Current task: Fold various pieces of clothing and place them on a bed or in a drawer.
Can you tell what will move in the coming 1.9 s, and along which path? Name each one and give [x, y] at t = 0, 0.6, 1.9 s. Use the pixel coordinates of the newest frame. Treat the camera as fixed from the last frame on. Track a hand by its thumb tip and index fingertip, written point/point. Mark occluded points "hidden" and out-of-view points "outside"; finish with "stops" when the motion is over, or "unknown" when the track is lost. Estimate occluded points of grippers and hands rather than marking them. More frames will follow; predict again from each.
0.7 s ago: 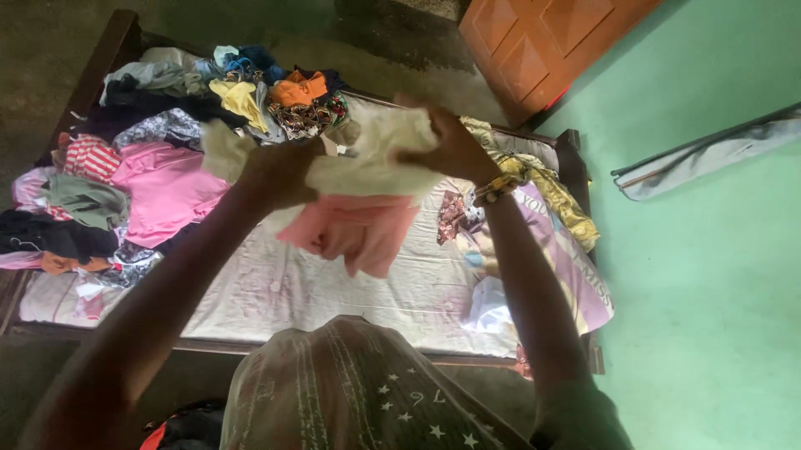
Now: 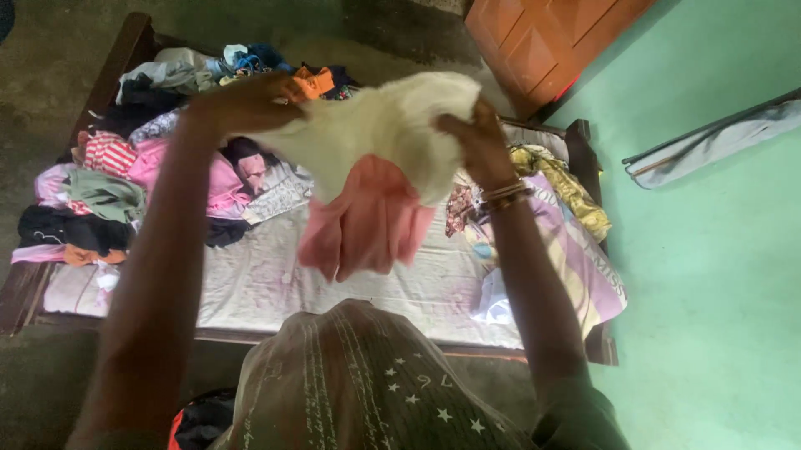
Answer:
cream and pink small dress: [373, 169] [356, 147] [337, 188]
left hand: [301, 117]/[300, 95] [347, 147]/[340, 97] [339, 117]/[341, 132]
right hand: [431, 123]/[432, 100] [387, 119]/[400, 67] [354, 187]/[360, 122]

